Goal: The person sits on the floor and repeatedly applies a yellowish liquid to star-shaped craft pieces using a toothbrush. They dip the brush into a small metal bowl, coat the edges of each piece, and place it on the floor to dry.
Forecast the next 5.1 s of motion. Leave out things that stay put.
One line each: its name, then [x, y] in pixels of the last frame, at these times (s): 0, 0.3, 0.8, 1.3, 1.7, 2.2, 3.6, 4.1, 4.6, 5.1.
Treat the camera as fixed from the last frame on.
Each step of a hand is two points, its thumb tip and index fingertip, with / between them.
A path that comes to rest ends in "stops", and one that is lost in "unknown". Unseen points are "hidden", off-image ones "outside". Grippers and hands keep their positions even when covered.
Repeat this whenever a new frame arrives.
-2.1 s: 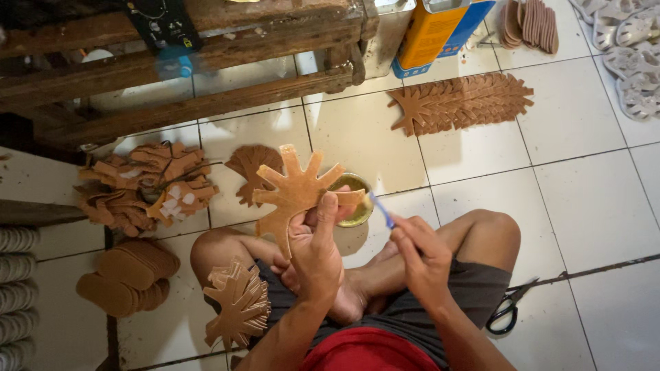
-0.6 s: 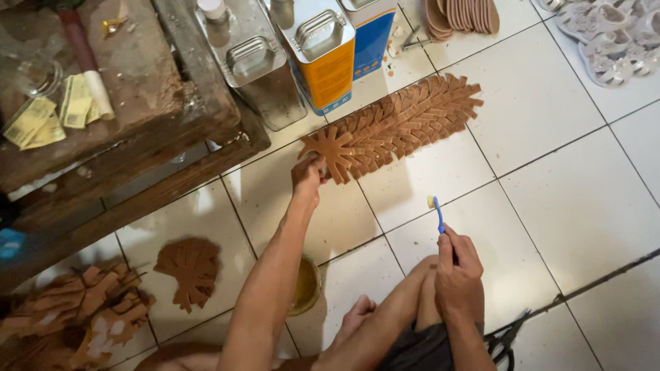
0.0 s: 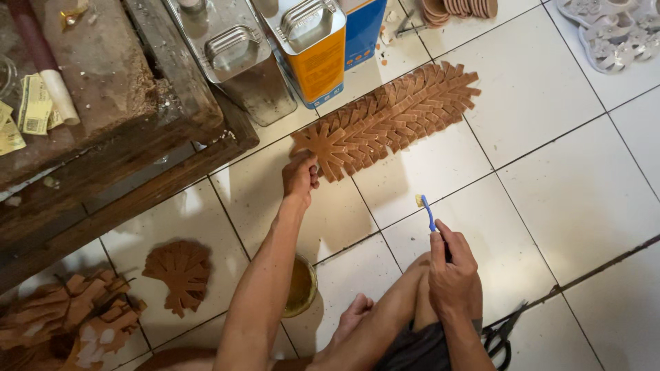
blue toothbrush: [430, 218] [430, 216] [431, 209] [414, 218] [311, 260] [304, 277] outside outside outside outside
brown star-shaped piece: [181, 272] [181, 272] [181, 272] [181, 272] [181, 272] [178, 261] outside outside outside outside
left hand: [316, 154]/[317, 151] [315, 154]/[315, 161] [206, 227]/[201, 216] outside outside [197, 266]/[190, 269] outside outside outside outside
right hand: [435, 235]/[437, 222] [434, 234]/[437, 220] [438, 228]/[436, 214] [420, 241]/[419, 224] [325, 269]/[324, 259] [310, 285]/[309, 272] outside outside outside outside

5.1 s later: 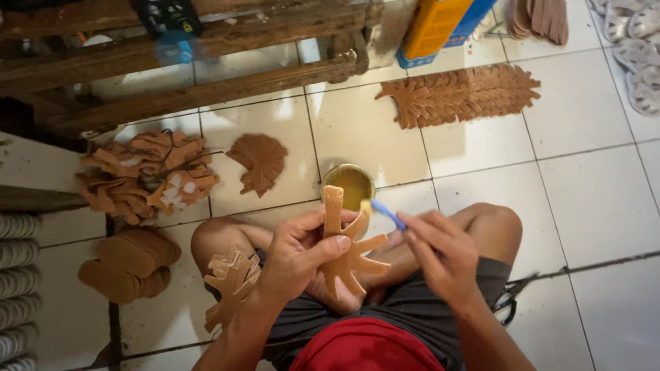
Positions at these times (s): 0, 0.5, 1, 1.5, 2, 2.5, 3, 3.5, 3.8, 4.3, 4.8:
blue toothbrush: [393, 217] [417, 221] [407, 222] [424, 194] [414, 210] [399, 222] [394, 204] [389, 214] [389, 216] [375, 188] [405, 200]
brown star-shaped piece: [345, 255] [343, 244] [340, 243] [337, 243] [331, 238] [324, 239] [328, 242] [325, 226] [319, 223] [289, 216] [284, 214]
left hand: [343, 242]/[354, 220] [340, 245]/[346, 223] [338, 241]/[349, 222] [336, 240]/[345, 222] [333, 238]/[332, 216] [330, 239]/[343, 217] [331, 240]/[344, 217] [334, 223]/[338, 205] [330, 220]/[336, 203] [293, 216]/[299, 204] [297, 219]/[292, 196]
right hand: [412, 232]/[406, 211] [434, 236]/[427, 218] [417, 235]/[409, 216] [441, 213]/[436, 199] [429, 229]/[420, 212] [411, 235]/[404, 216] [416, 222]/[406, 206] [405, 232]/[397, 215] [406, 233]/[399, 213] [385, 200]/[382, 188] [414, 206]/[413, 202]

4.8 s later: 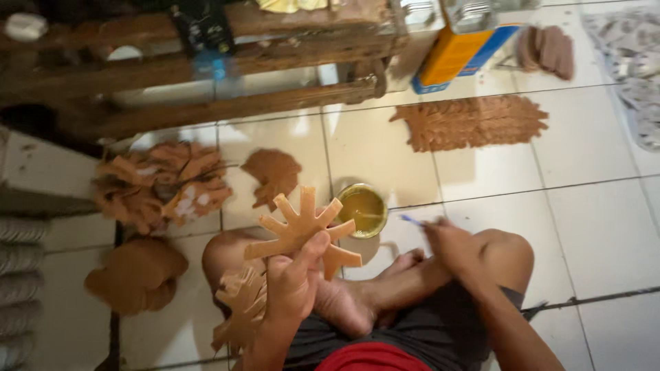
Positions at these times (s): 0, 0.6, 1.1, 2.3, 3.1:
blue toothbrush: [416, 223] [421, 216] [421, 235] [419, 238] [431, 241]
brown star-shaped piece: [306, 234] [350, 233] [347, 233] [338, 222] [334, 212]
left hand: [317, 240]/[312, 215] [362, 236]/[371, 216] [360, 237]/[371, 216] [356, 229]/[350, 206] [365, 222]/[348, 189]
right hand: [425, 230]/[423, 225] [435, 237]/[433, 218] [434, 249]/[430, 230] [431, 252]/[427, 235] [448, 258]/[445, 243]

